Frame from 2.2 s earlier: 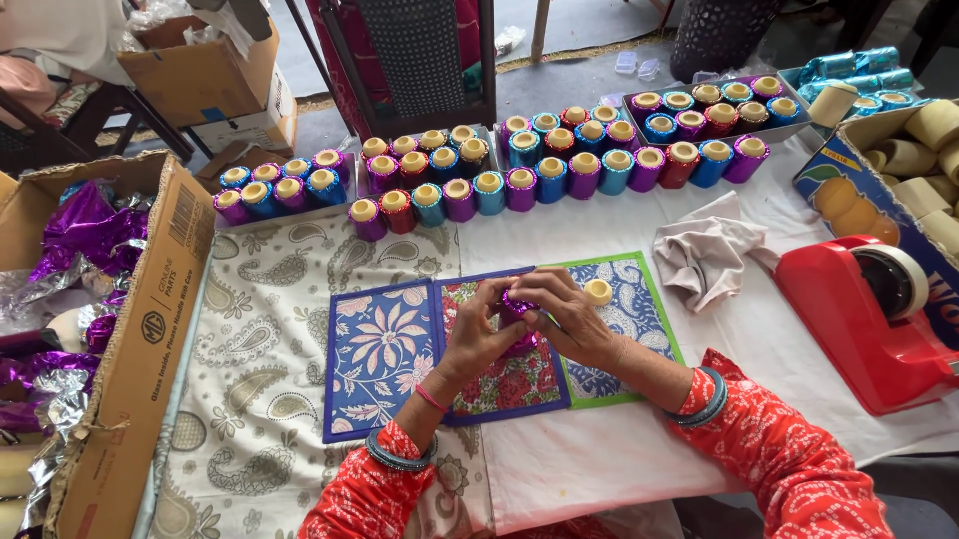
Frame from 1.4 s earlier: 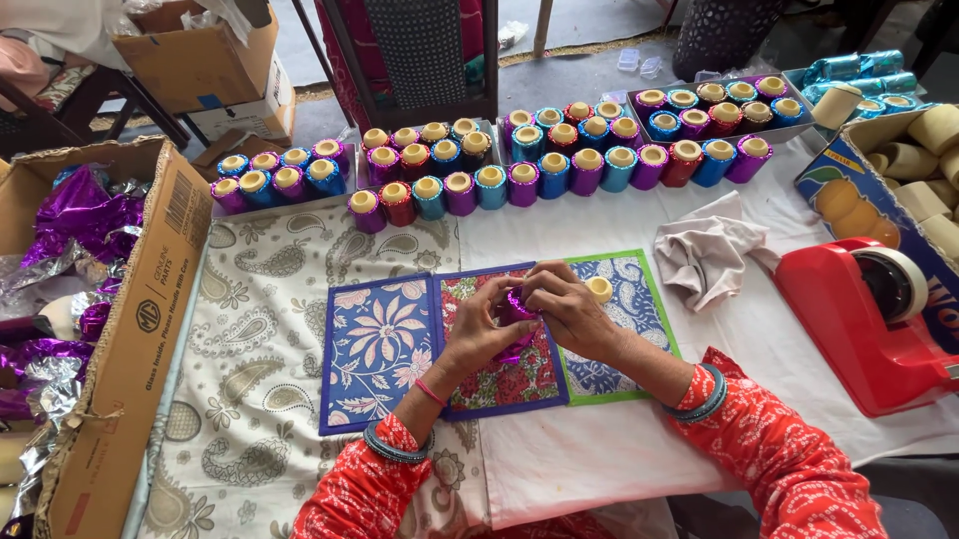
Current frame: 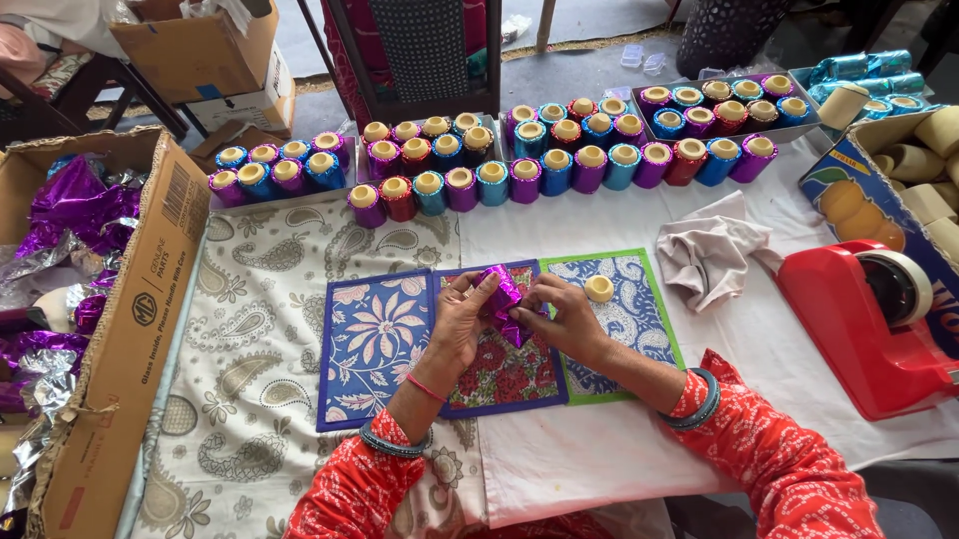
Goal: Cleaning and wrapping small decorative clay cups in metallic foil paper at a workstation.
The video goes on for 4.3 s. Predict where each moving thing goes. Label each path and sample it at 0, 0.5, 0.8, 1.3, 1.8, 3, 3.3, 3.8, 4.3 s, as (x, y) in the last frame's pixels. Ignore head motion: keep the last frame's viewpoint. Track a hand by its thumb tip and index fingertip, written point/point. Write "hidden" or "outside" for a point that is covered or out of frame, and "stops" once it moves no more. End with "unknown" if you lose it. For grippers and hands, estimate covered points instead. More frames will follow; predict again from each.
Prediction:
left hand: (490, 279)/(490, 275) (492, 275)/(503, 282) (506, 286)/(490, 268) (501, 289)/(504, 281) (498, 287)/(495, 284) (495, 282)/(495, 282) (500, 284)/(499, 282) (501, 285)/(499, 280) (506, 297)/(506, 291)
right hand: (513, 316)/(528, 310) (524, 303)/(522, 285) (530, 300)/(532, 292) (521, 290)/(526, 286) (526, 285)/(521, 284) (531, 298)/(515, 262) (511, 316)/(503, 267) (511, 303)/(514, 285) (529, 280)/(526, 263)

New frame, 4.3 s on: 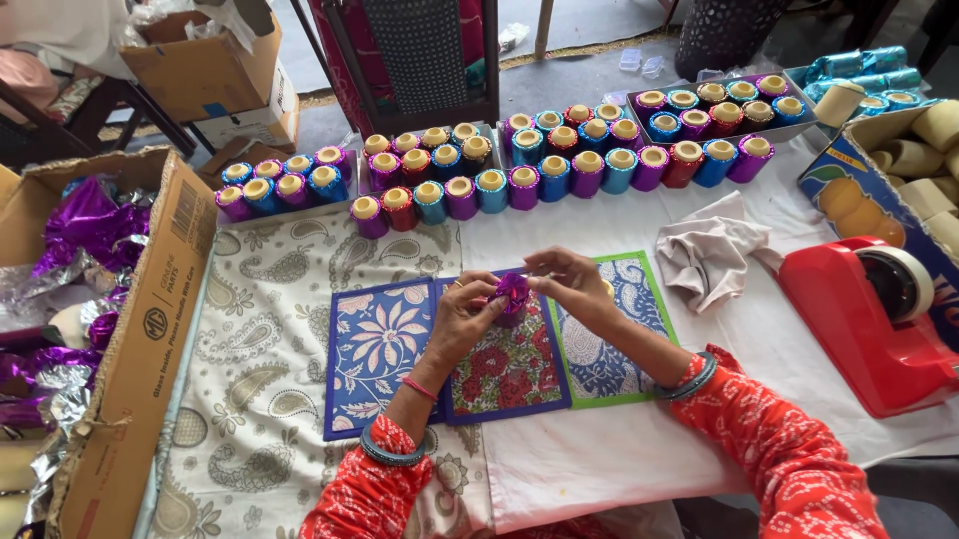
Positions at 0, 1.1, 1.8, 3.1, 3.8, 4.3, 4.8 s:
right hand: (529, 283)/(526, 267) (518, 289)/(519, 294) (514, 297)/(507, 276) (534, 285)/(530, 282) (523, 284)/(522, 279) (522, 285)/(522, 274) (518, 285)/(520, 282)

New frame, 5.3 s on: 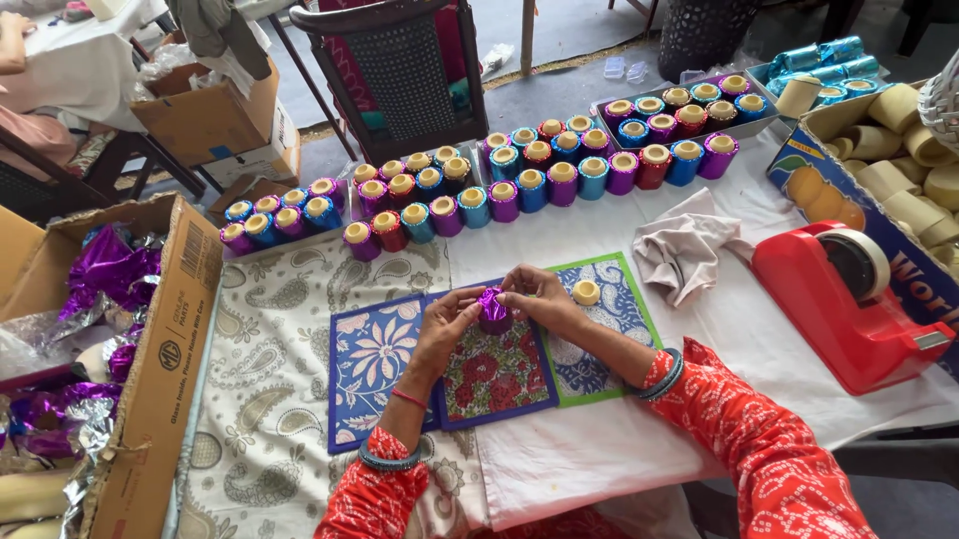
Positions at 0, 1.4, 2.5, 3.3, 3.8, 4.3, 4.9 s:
left hand: (478, 305)/(486, 289) (489, 303)/(488, 295) (488, 312)/(483, 298) (485, 324)/(480, 314) (498, 314)/(493, 313) (494, 317)/(474, 296) (490, 314)/(470, 294)
right hand: (499, 297)/(503, 290) (500, 293)/(499, 291) (505, 308)/(488, 290) (680, 341)/(677, 331) (932, 332)/(935, 325) (926, 336)/(933, 334) (943, 362)/(942, 358)

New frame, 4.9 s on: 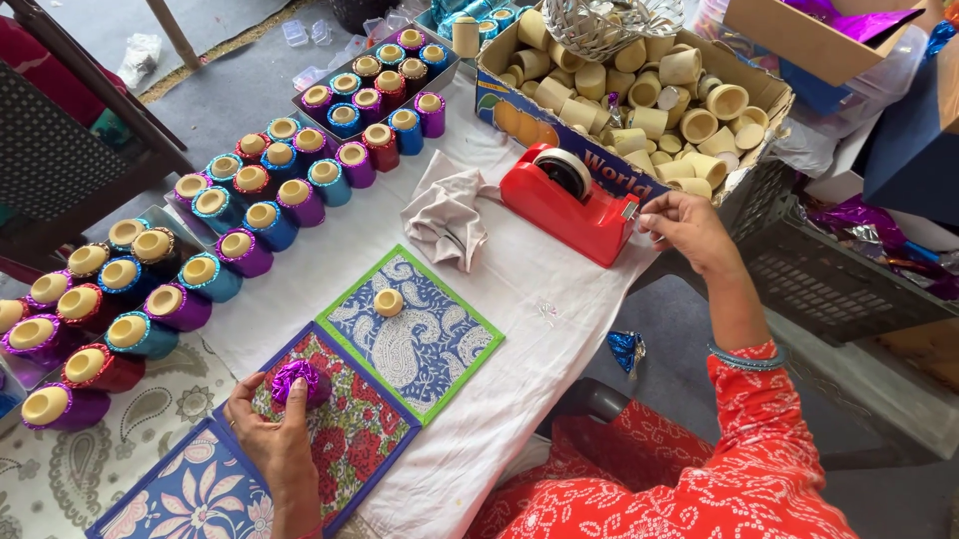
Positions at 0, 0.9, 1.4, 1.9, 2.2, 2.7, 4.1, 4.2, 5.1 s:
clay cup wrapped in purple foil: (298, 385) (283, 390) (275, 389) (290, 380) (288, 385) (295, 384) (295, 380) (294, 380) (289, 397)
left hand: (300, 380)/(263, 373) (293, 384)/(254, 385) (296, 382)/(255, 385) (295, 382)/(265, 380) (295, 383)/(268, 379) (296, 384)/(271, 380) (269, 392)/(263, 391) (267, 393)/(266, 395) (255, 401)/(261, 390)
right hand: (644, 217)/(643, 214) (298, 382)/(308, 369) (278, 375)/(282, 360) (298, 366)/(327, 338) (312, 311)/(324, 326) (285, 356)/(305, 350) (298, 348)/(295, 355) stops

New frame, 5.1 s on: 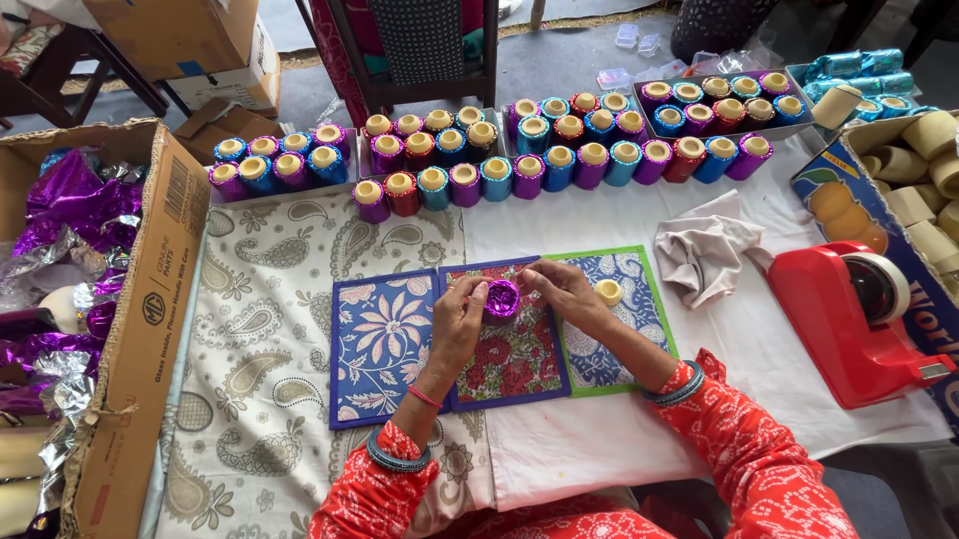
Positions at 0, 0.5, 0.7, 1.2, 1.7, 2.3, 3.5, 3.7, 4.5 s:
left hand: (484, 285)/(489, 281) (485, 302)/(486, 286) (487, 301)/(488, 285) (490, 300)/(499, 275) (497, 301)/(503, 279) (492, 289)/(495, 272) stops
right hand: (529, 274)/(518, 278) (509, 308)/(496, 289) (507, 311)/(495, 290) (518, 295)/(510, 280) (518, 306)/(507, 283) (512, 290)/(523, 283) (514, 276)/(524, 289) (515, 285)/(517, 282) (513, 278)/(515, 273)

